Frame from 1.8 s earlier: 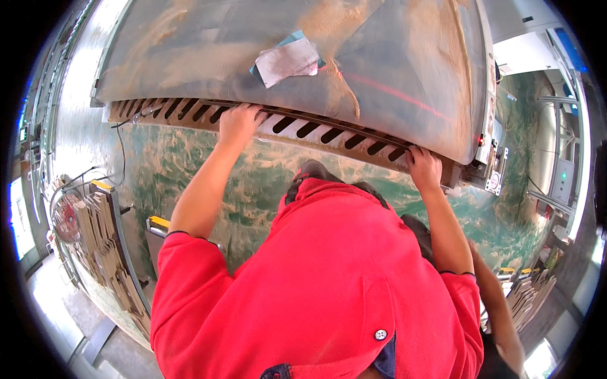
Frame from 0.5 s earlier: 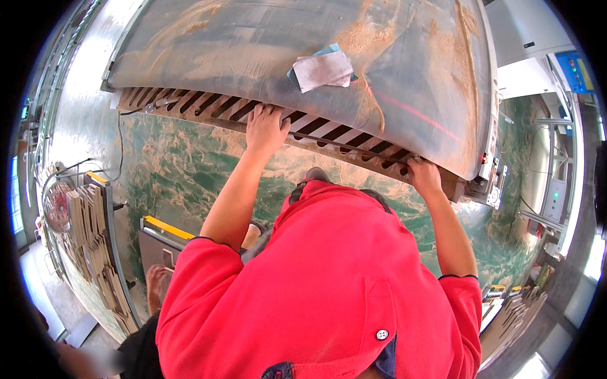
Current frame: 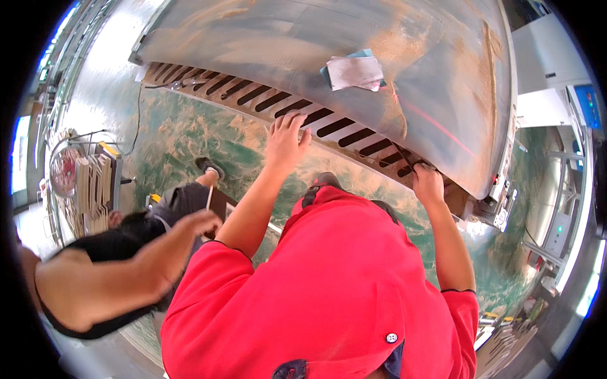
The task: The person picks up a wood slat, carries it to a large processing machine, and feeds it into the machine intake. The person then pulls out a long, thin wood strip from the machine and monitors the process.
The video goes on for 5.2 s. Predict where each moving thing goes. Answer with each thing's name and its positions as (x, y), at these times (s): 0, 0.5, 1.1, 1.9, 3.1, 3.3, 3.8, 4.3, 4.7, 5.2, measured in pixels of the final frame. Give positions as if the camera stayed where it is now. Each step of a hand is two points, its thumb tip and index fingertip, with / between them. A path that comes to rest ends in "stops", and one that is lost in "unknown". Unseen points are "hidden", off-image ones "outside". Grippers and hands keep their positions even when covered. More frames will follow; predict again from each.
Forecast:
long thin wood strip: (327, 142) (314, 125) (368, 156) (500, 235) (496, 266) (493, 260) (488, 243) (492, 251) (495, 260) (506, 253)
left hand: (309, 130)/(304, 116) (297, 147)/(292, 133) (307, 191)/(299, 178) (378, 193)/(375, 179) (338, 183)/(339, 171) (340, 183)/(341, 172) (389, 211)/(388, 201) (400, 222)/(398, 213) (400, 225)/(398, 215) (391, 222)/(390, 213)
right hand: (415, 173)/(418, 173) (405, 170)/(405, 166) (450, 199)/(449, 199) (556, 295)/(558, 289) (524, 338)/(525, 333) (524, 334)/(524, 329) (529, 295)/(526, 297) (534, 315)/(532, 313) (532, 330)/(531, 327) (545, 321)/(544, 320)

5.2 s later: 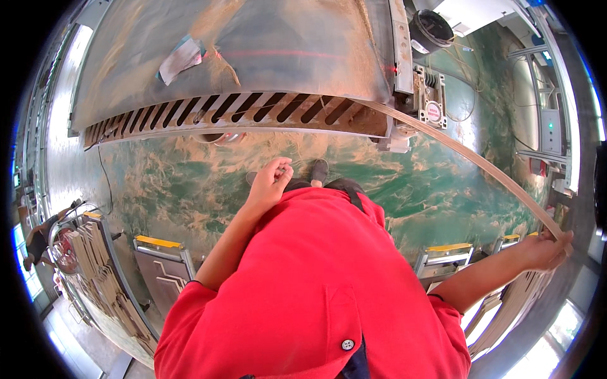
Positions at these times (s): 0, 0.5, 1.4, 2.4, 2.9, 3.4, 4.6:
long thin wood strip: (471, 156) (471, 152) (428, 141) (384, 126) (382, 125) (387, 127) (429, 155)
left hand: (290, 171)/(289, 163) (279, 173)/(279, 166) (278, 175)/(277, 167) (280, 181)/(278, 175) (276, 182)/(275, 177) (277, 182)/(276, 177) (260, 165)/(258, 168)
right hand: (567, 232)/(565, 230) (573, 228)/(570, 228) (507, 185)/(505, 186) (433, 137)/(430, 141) (429, 133)/(426, 139) (436, 136)/(432, 140) (505, 182)/(498, 182)

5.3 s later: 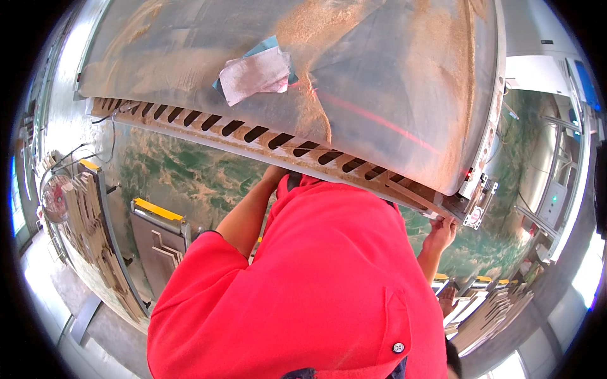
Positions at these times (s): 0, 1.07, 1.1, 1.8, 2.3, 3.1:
long thin wood strip: (419, 200) (417, 191) (418, 192) (431, 201) (423, 200) (439, 203)
left hand: (293, 167)/(290, 162) (281, 207)/(279, 205) (280, 210)/(278, 209) (282, 212)/(279, 210) (289, 201)/(286, 202) (286, 198)/(283, 196)
right hand: (450, 217)/(448, 215) (437, 206)/(434, 205) (437, 206)/(434, 205) (466, 227)/(464, 227) (449, 224)/(446, 224) (460, 224)/(458, 221)

